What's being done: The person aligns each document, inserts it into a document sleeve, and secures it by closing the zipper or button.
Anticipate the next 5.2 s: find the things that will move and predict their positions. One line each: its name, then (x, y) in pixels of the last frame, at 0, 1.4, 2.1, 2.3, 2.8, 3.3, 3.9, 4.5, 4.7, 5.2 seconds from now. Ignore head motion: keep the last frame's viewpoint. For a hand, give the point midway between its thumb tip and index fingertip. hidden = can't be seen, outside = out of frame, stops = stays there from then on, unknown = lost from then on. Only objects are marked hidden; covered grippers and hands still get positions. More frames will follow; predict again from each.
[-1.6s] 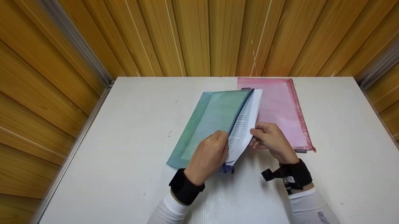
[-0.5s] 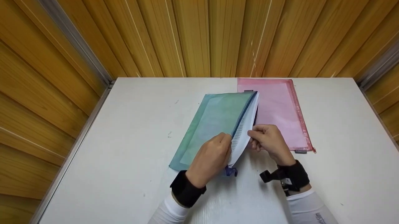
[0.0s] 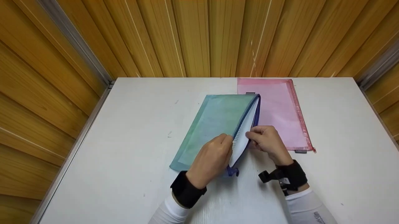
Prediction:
left hand: (232, 148) (221, 137) (221, 135) (221, 136) (225, 137) (226, 151) (223, 146) (228, 145) stops
right hand: (250, 139) (234, 158) (233, 159) (234, 159) (235, 154) (239, 148) (237, 146) (233, 149) stops

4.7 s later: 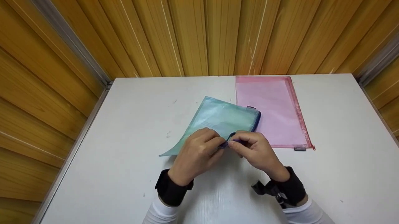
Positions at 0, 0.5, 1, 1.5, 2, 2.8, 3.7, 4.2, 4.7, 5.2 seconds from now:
left hand: (228, 147) (228, 146) (225, 143) (226, 144) (224, 141) (220, 139) (218, 138) (215, 137) stops
right hand: (233, 148) (232, 148) (234, 144) (235, 143) (234, 142) (237, 139) (239, 137) (240, 136) stops

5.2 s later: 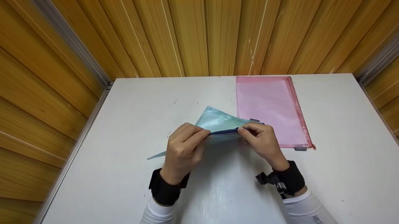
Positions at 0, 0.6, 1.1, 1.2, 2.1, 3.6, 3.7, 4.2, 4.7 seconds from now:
left hand: (214, 136) (213, 136) (212, 134) (212, 134) (211, 134) (204, 131) stops
right hand: (243, 135) (244, 134) (245, 134) (245, 134) (247, 133) (251, 129) stops

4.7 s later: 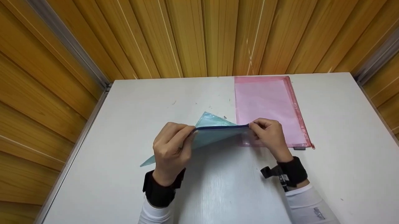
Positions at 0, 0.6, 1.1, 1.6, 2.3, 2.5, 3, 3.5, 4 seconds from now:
left hand: (199, 131) (198, 131) (195, 130) (193, 129) (190, 129) (190, 129) (190, 128) (187, 128) (187, 128)
right hand: (253, 128) (254, 128) (255, 127) (257, 125) (260, 124) (261, 124) (262, 123) (264, 123) (266, 123)

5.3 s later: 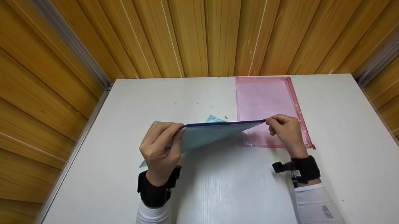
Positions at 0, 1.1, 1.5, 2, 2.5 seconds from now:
left hand: (187, 127) (193, 129) (199, 131) (211, 137) (210, 133)
right hand: (270, 123) (268, 127) (258, 128) (238, 140) (243, 138)

